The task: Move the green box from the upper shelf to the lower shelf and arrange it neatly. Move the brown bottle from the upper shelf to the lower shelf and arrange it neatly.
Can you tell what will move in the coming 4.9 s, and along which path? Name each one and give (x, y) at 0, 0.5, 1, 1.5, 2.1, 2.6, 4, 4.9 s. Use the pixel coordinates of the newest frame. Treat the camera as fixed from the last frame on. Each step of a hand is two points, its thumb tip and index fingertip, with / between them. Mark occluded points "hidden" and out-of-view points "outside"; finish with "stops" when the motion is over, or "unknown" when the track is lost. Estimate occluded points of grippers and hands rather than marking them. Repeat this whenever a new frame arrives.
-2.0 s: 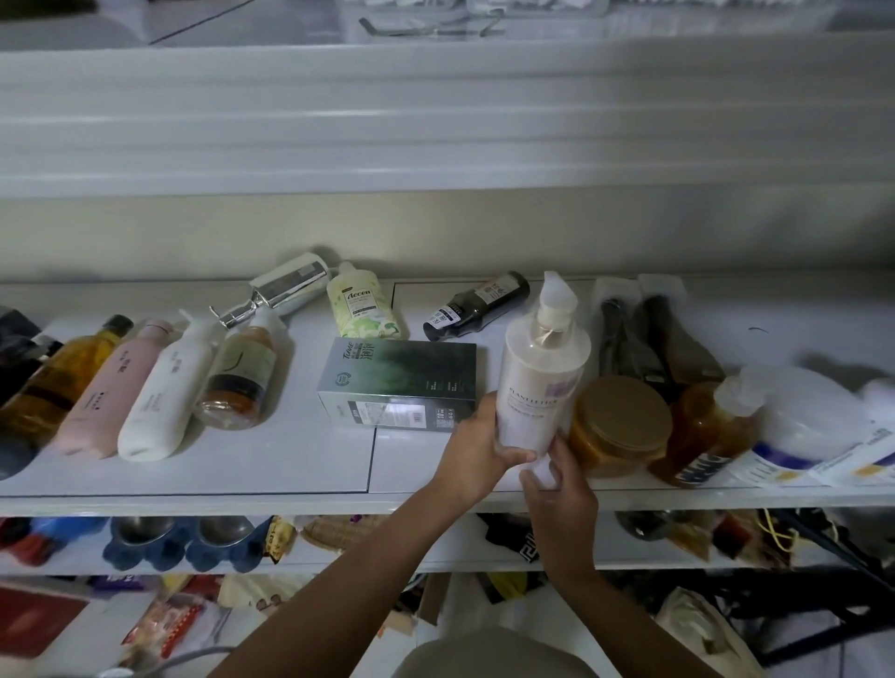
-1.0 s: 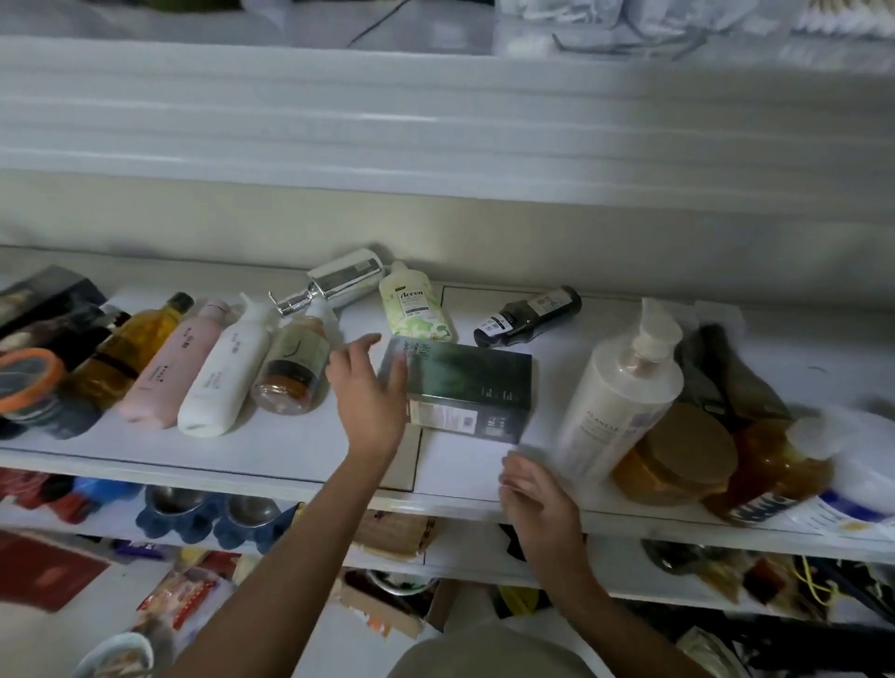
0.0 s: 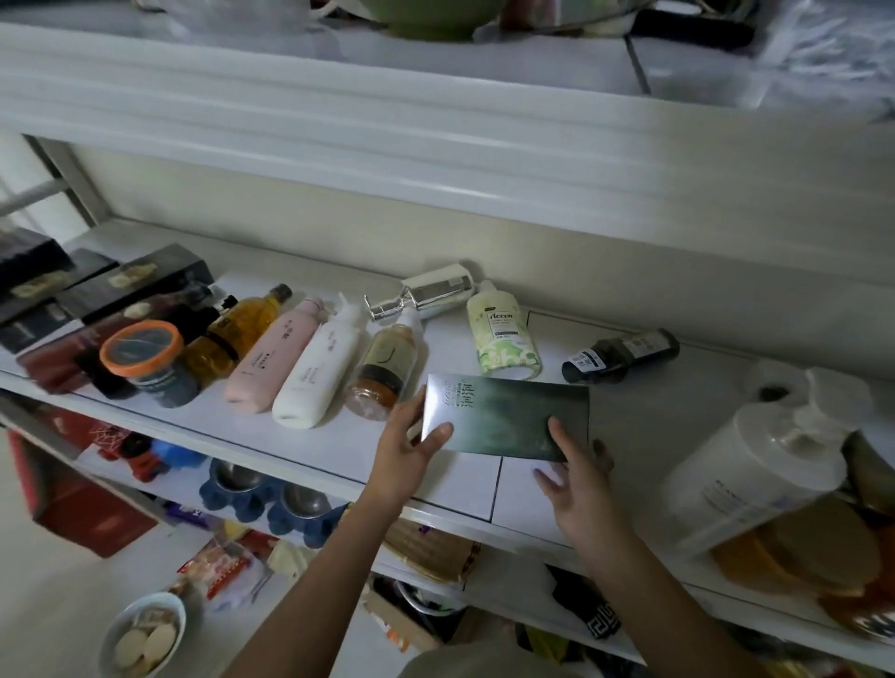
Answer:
green box: (505, 417) (473, 422) (471, 382) (420, 397) (417, 410) (409, 413) stops
left hand: (448, 424)/(438, 391) (450, 430)/(448, 426) (469, 429)/(439, 366) (396, 465)/(378, 387) (397, 481)/(375, 406) (394, 411)/(330, 350) (844, 484)/(792, 470) outside/(826, 459)
right hand: (550, 420)/(585, 431) (515, 452)/(534, 396) (479, 462)/(476, 423) (437, 485)/(441, 445) (432, 504)/(439, 457) (484, 486)/(505, 416) outside (867, 473)/(857, 475)

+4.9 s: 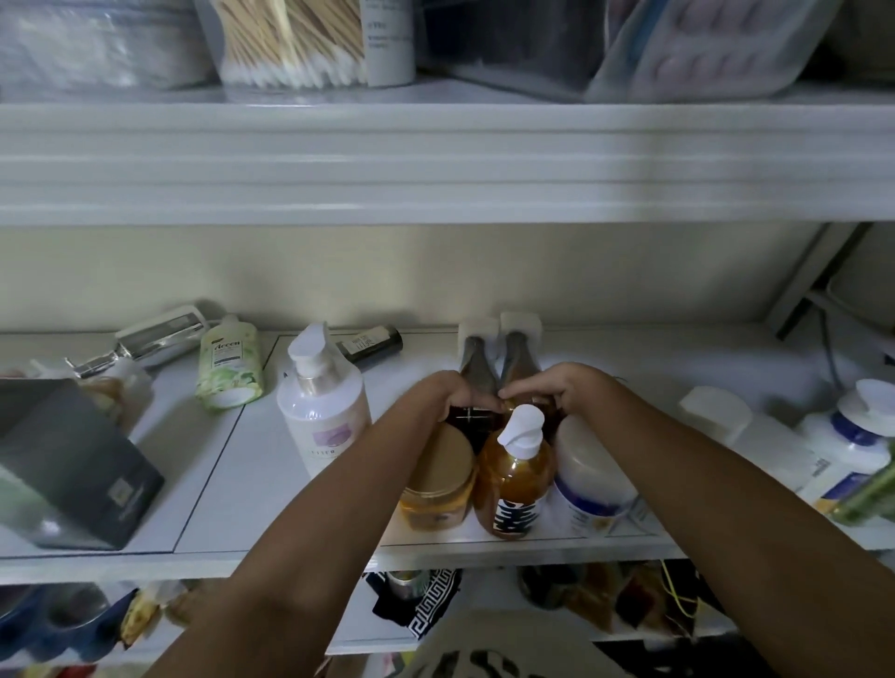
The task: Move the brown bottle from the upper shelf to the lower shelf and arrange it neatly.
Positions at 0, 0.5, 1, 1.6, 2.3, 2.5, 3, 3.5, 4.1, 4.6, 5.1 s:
dark brown bottle with square white cap: (477, 375) (485, 336) (524, 412) outside (52, 558) (123, 511) (197, 460) (204, 449) (191, 447) (193, 447) (187, 452)
amber brown bottle with square white cap: (522, 369) (543, 326) (629, 405) outside (148, 533) (197, 506) (271, 460) (264, 447) (263, 447) (258, 449) (269, 452)
left hand: (508, 405)/(481, 397) (538, 331)/(509, 348) (592, 419)/(531, 401) outside outside/(17, 562) (99, 638)/(74, 532) (188, 542)/(163, 464) (201, 524)/(185, 442) (213, 522)/(176, 443) (205, 519)/(181, 447) (203, 527)/(175, 454)
right hand: (498, 398)/(512, 404) (512, 317)/(527, 330) (621, 408)/(628, 387) outside outside/(157, 540) (109, 645)/(207, 512) (222, 543)/(284, 451) (235, 534)/(266, 464) (207, 521)/(283, 464) (212, 521)/(287, 471) (231, 522)/(301, 478)

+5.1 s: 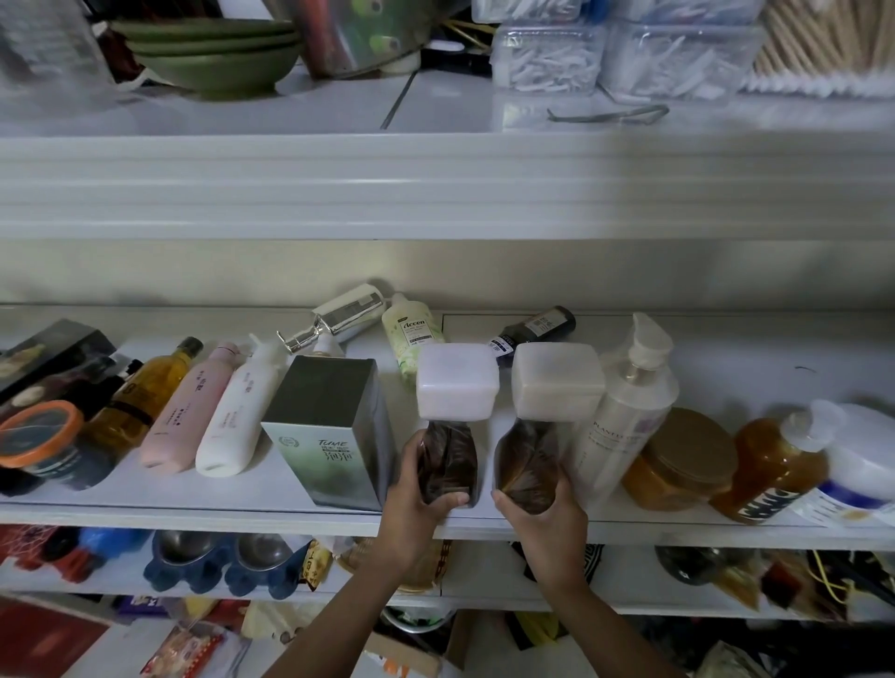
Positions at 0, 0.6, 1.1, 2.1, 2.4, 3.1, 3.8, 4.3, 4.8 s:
green box: (330, 431) (330, 431) (330, 431) (330, 431) (330, 431) (330, 431) (330, 431) (348, 424) (374, 435)
dark brown bottle with square white cap: (452, 428) (467, 426) (462, 437) (348, 408) stops
amber brown bottle with square white cap: (538, 432) (537, 431) (537, 434) (503, 459) stops
brown bottle with white pump: (324, 345) (324, 345) (324, 345) (324, 345) (263, 389) (274, 387) (271, 428) (270, 422) (278, 423)
left hand: (466, 496)/(434, 429) (479, 495)/(445, 429) (470, 506)/(427, 441) (201, 450)/(210, 429) (264, 393)/(270, 415) (298, 414)/(294, 402) (273, 472)/(283, 403) (276, 471)/(288, 404) (293, 477)/(298, 408)
right hand: (493, 493)/(539, 456) (489, 493)/(539, 459) (492, 495)/(539, 459) (277, 458)/(301, 451) (293, 412)/(317, 421) (289, 429)/(321, 409) (268, 462)/(309, 428) (326, 492)/(417, 464) (342, 480)/(426, 480)

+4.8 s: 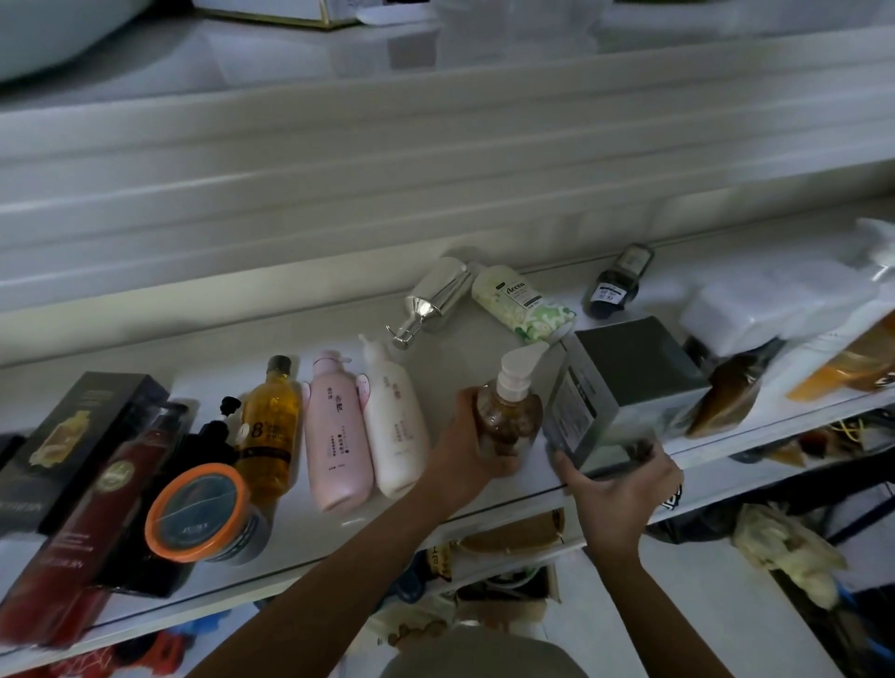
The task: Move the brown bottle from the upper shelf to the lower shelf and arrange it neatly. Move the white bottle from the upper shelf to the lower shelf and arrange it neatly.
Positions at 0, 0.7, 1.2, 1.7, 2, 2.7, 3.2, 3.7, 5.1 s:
green box: (622, 396) (637, 384) stops
brown bottle with white pump: (509, 412) (526, 417) (534, 429) stops
white pump bottle with pink sticker: (394, 421) (394, 421) (394, 421) (392, 413) (393, 419) (401, 423) (450, 440) (463, 440) (466, 438)
left hand: (526, 464)/(489, 395) (531, 469)/(504, 397) (467, 442)/(465, 400) (371, 475)/(387, 481) (380, 497)/(398, 508) (433, 489)/(389, 441) (436, 497)/(419, 455) (450, 495)/(435, 447) (330, 470)/(334, 471)
right hand: (552, 455)/(645, 428) (492, 484)/(538, 434) (503, 487)/(553, 441) (382, 443)/(403, 440) (379, 448)/(411, 442) (415, 501)/(425, 447) (453, 514)/(467, 465) (470, 516)/(481, 462) (342, 452)/(340, 452)

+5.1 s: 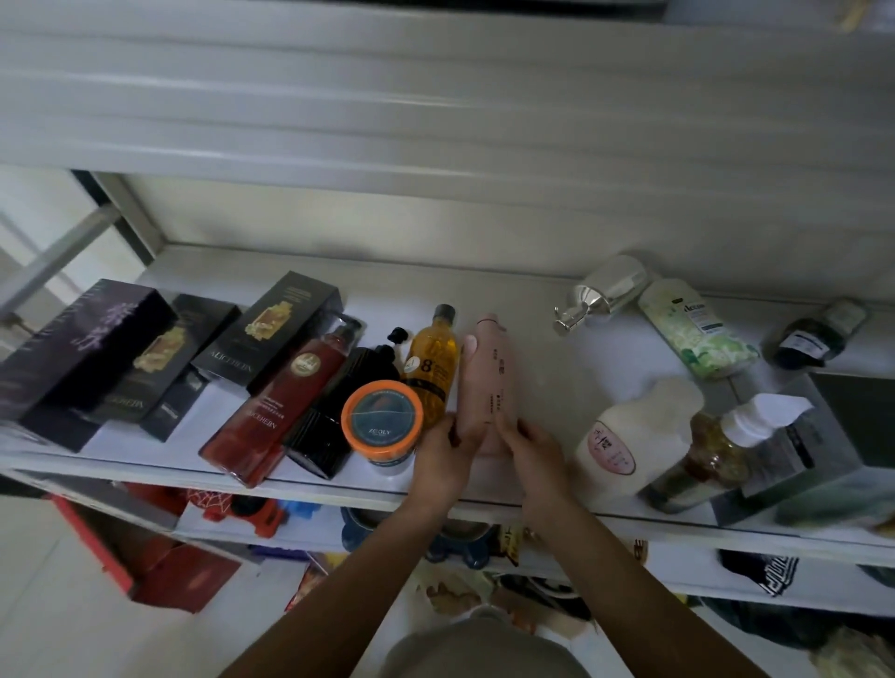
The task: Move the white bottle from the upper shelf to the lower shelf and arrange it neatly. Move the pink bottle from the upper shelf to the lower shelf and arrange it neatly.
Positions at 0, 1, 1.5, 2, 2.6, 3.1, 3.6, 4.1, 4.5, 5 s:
pink pump bottle: (487, 384) (509, 404) (515, 422) (529, 427) (537, 434) stops
jar with orange-rimmed lid: (383, 425) (383, 425) (383, 425) (383, 425) (383, 425) (383, 425) (383, 425) (398, 432) (434, 437) (444, 441)
left hand: (480, 425)/(478, 426) (506, 479)/(480, 416) (497, 485)/(487, 432) (511, 490)/(492, 437) (513, 493)/(496, 435) (484, 501)/(488, 446) (366, 495)/(352, 447) (375, 501)/(370, 434) (397, 494)/(405, 442) (415, 490)/(423, 443)
right hand: (498, 413)/(492, 412) (510, 473)/(515, 437) (517, 484)/(524, 447) (522, 495)/(533, 461) (525, 502)/(538, 472) (528, 507)/(544, 468) (426, 504)/(427, 466) (411, 499)/(420, 438) (442, 509)/(453, 451) (442, 523)/(466, 456)

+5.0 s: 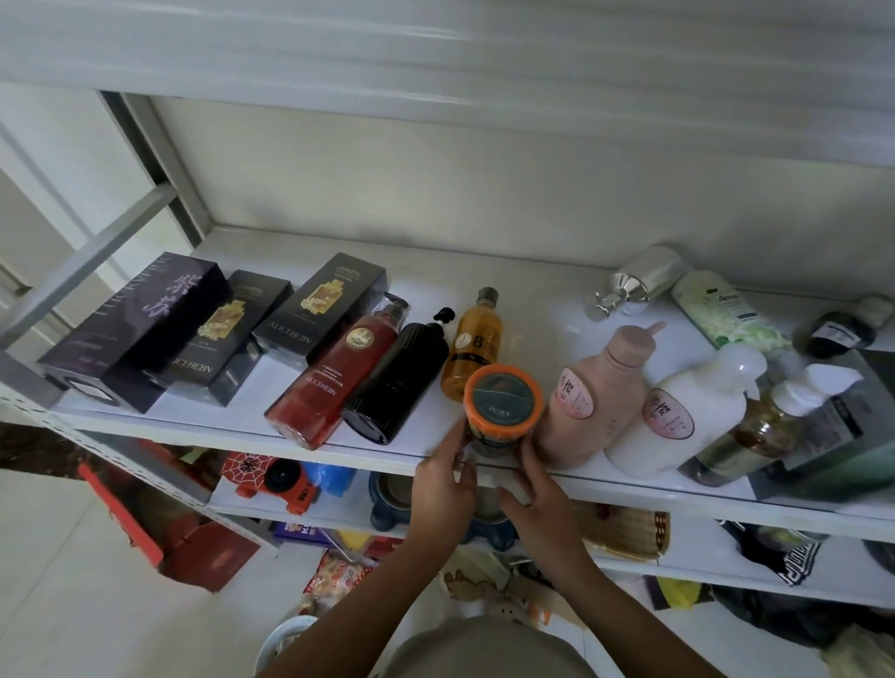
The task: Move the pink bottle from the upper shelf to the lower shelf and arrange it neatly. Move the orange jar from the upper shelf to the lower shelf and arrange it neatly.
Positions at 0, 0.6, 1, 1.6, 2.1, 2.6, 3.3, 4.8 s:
yellow bottle with black cap: (474, 345) (474, 345) (474, 345) (465, 342) (444, 379) (454, 395) (458, 414) (466, 405)
left hand: (470, 455)/(478, 411) (453, 447)/(446, 397) (420, 433)/(428, 376) (417, 413)/(437, 377) (386, 434)/(409, 411) (422, 413)/(417, 433) (414, 459)/(420, 411) (399, 424)/(407, 393)
right hand: (496, 487)/(517, 425) (507, 492)/(515, 436) (460, 485)/(457, 442) (429, 361)/(464, 341) (411, 401)/(444, 388) (426, 420)/(431, 428) (419, 468)/(446, 427) (434, 457)/(455, 440)

